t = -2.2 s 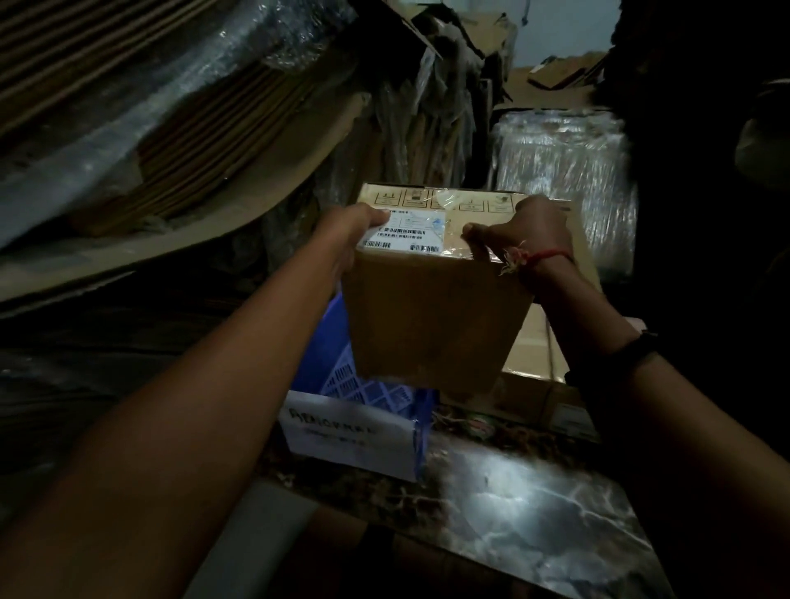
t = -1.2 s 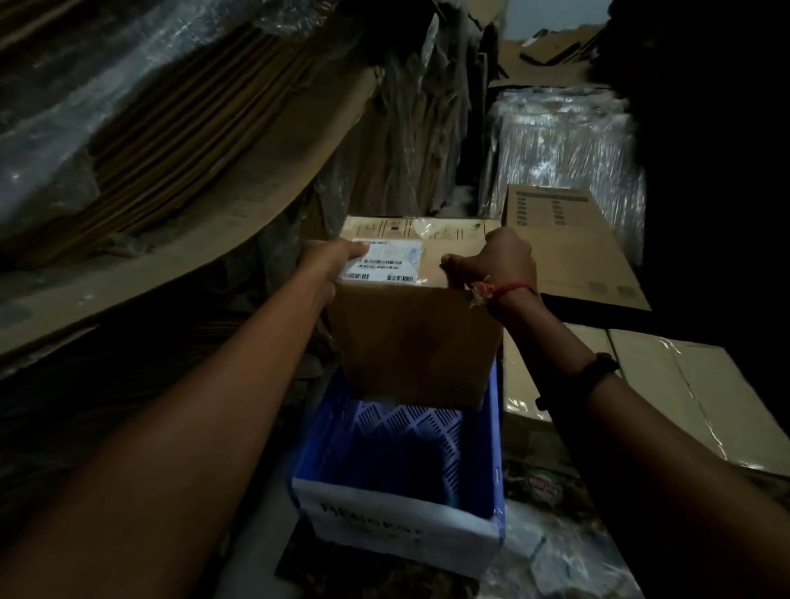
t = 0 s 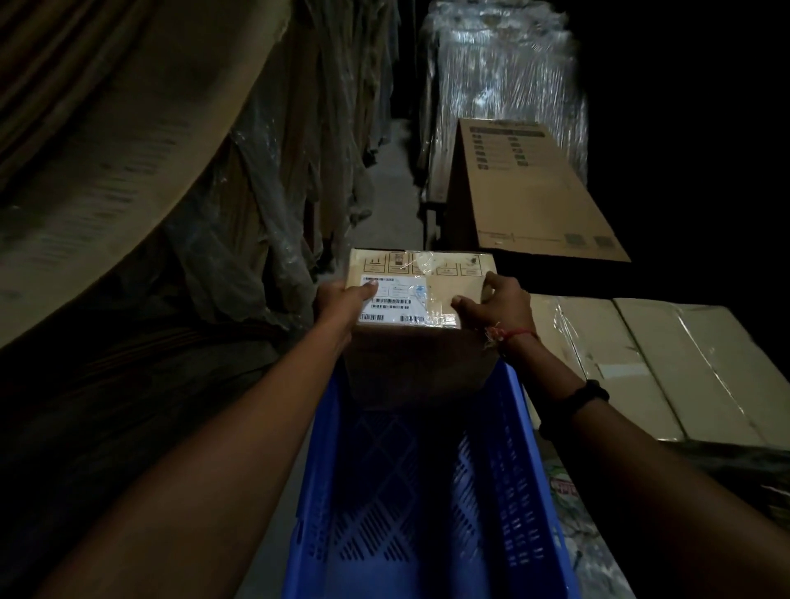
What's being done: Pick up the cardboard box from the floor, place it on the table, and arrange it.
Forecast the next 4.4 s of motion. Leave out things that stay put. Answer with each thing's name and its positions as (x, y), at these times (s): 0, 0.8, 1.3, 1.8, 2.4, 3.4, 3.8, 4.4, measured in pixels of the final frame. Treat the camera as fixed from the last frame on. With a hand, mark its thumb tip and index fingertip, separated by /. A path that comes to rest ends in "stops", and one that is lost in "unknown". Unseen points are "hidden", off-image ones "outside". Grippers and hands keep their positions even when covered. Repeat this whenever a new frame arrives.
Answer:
left hand: (377, 288)/(372, 286) (380, 270)/(370, 279) (366, 253)/(352, 273) (347, 360)/(349, 375) outside unknown
right hand: (449, 297)/(470, 300) (450, 284)/(473, 285) (452, 286)/(492, 254) (442, 404)/(465, 336) outside outside outside outside

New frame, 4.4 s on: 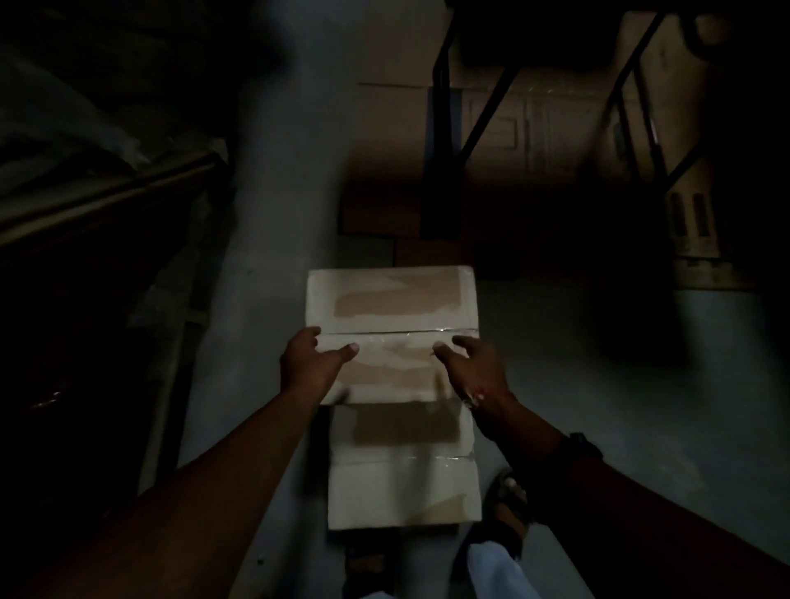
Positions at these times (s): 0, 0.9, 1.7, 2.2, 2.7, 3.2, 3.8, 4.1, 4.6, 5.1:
taped cardboard box with white patches: (391, 335) (395, 332) (440, 309) (751, 58) hidden hidden hidden outside outside outside
left hand: (355, 344)/(319, 331) (358, 322)/(326, 324) (387, 285)/(340, 286) unknown
right hand: (434, 341)/(451, 337) (437, 323)/(464, 319) (534, 294)/(560, 299) unknown

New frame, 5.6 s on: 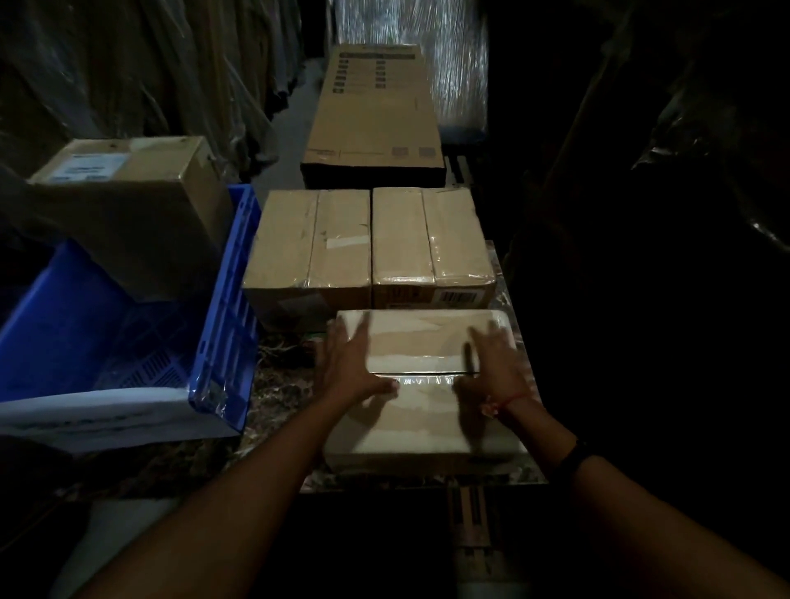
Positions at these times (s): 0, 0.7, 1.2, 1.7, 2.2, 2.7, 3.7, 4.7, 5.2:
taped cardboard box with white patches: (425, 390) (424, 390) (424, 390) (424, 390) (424, 390) (425, 395) (413, 399) (418, 371) (422, 375)
left hand: (402, 387)/(362, 309) (396, 422)/(403, 328) (383, 416)/(378, 333) (384, 401)/(367, 351) (379, 407)/(363, 362) (389, 443)/(359, 398) (352, 347)/(325, 327) (396, 343)/(361, 286) (412, 382)/(409, 306)
right hand: (456, 386)/(472, 327) (442, 380)/(421, 333) (462, 401)/(467, 331) (465, 393)/(480, 350) (472, 410)/(492, 365) (469, 436)/(495, 399) (482, 351)/(506, 321) (447, 330)/(476, 277) (428, 365)/(419, 310)

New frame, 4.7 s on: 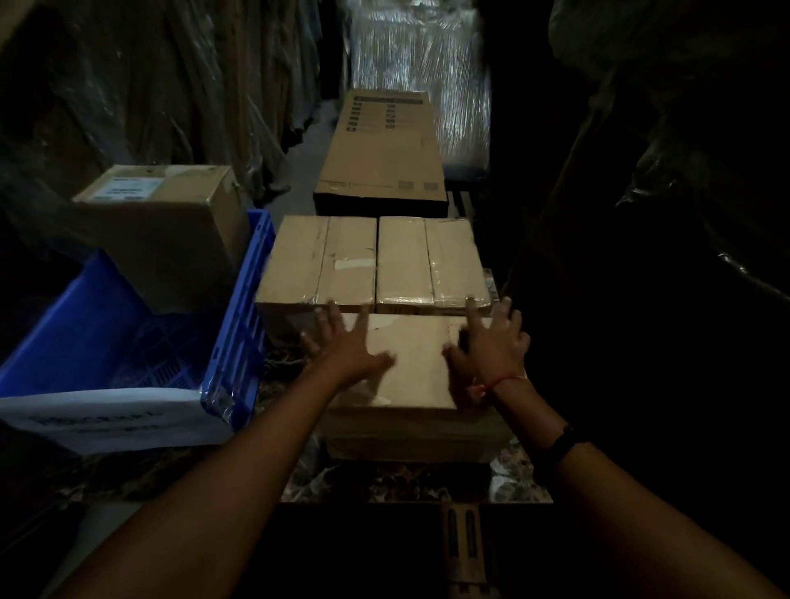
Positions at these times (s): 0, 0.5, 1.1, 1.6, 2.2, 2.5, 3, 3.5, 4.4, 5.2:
taped cardboard box with white patches: (416, 383) (420, 388) (420, 388) (420, 388) (419, 389) (419, 391) (417, 404) stops
left hand: (396, 354)/(366, 301) (410, 389)/(409, 321) (384, 401)/(384, 323) (382, 390)/(364, 330) (367, 409)/(339, 360) (369, 375)/(343, 344) (372, 327)/(345, 327) (386, 373)/(348, 319) (394, 415)/(388, 338) (378, 427)/(359, 380)
right hand: (444, 344)/(471, 297) (425, 377)/(418, 326) (460, 349)/(471, 323) (466, 379)/(468, 336) (484, 421)/(505, 376) (488, 392)/(506, 352) (470, 347)/(486, 317) (440, 365)/(467, 324) (420, 395)/(425, 347) (452, 416)/(455, 377)

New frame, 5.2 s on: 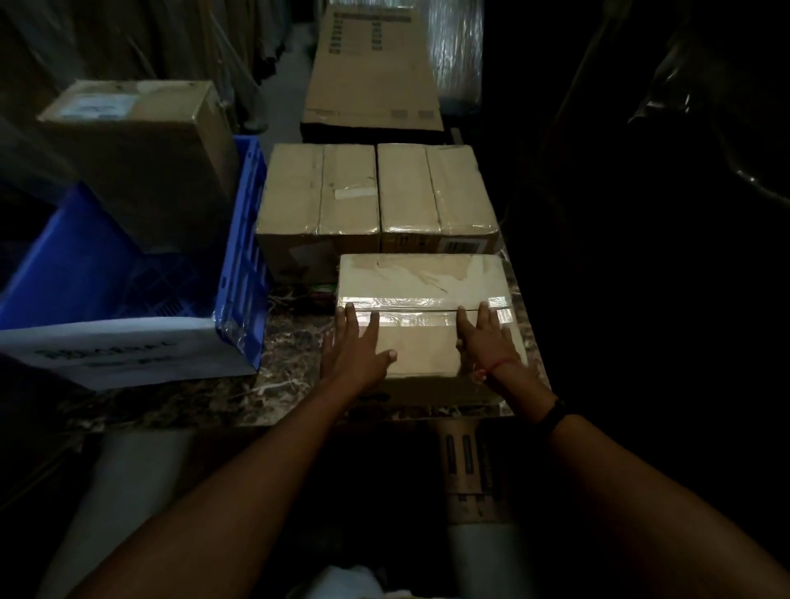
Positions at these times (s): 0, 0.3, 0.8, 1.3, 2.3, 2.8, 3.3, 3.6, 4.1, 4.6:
taped cardboard box with white patches: (426, 327) (426, 327) (426, 327) (428, 334) (434, 343) (430, 319) stops
left hand: (394, 349)/(372, 306) (389, 347)/(370, 312) (387, 368)/(364, 328) (362, 386)/(344, 338) (377, 301)/(351, 279) (370, 272)/(348, 255) (425, 324)/(421, 255) (425, 327)/(414, 253) (411, 330)/(388, 258) (405, 322)/(367, 268)
right hand: (465, 337)/(466, 301) (462, 343)/(470, 308) (475, 358)/(487, 326) (510, 381)/(519, 346) (516, 301)/(526, 292) (502, 275)/(512, 265) (434, 301)/(425, 265) (444, 304)/(439, 266) (464, 309)/(480, 266) (477, 305)/(498, 269)

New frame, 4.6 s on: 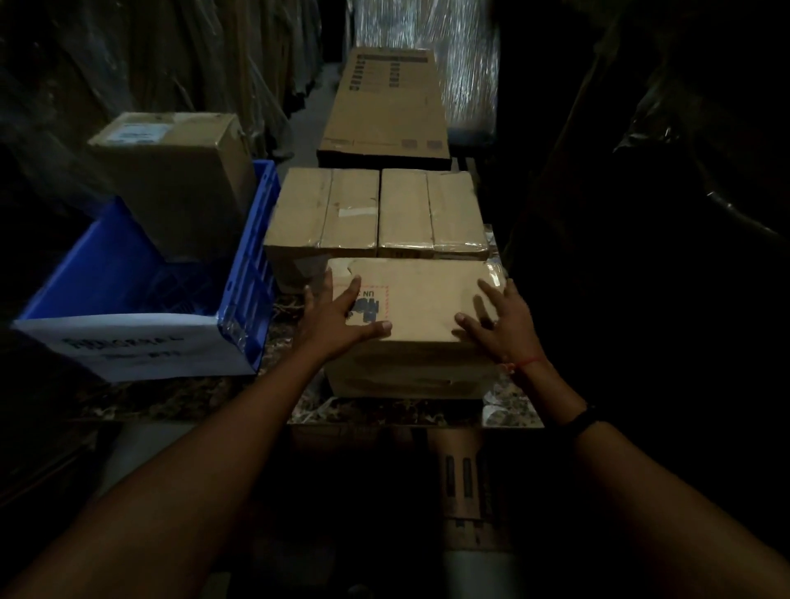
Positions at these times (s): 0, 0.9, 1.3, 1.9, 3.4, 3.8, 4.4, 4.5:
taped cardboard box with white patches: (415, 327) (411, 346) (412, 328) (413, 328) (413, 330) (413, 334) (416, 333) (417, 325)
left hand: (385, 326)/(355, 276) (346, 297)/(324, 271) (370, 318)/(331, 268) (367, 315)/(341, 263) (371, 356)/(345, 327) (346, 351)/(335, 316) (365, 285)/(339, 268) (367, 286)/(337, 259)
right hand: (453, 312)/(477, 281) (478, 301)/(503, 264) (465, 290)/(502, 244) (449, 304)/(471, 272) (451, 360)/(480, 331) (474, 366)/(496, 326) (479, 286)/(504, 260) (474, 280)/(501, 254)

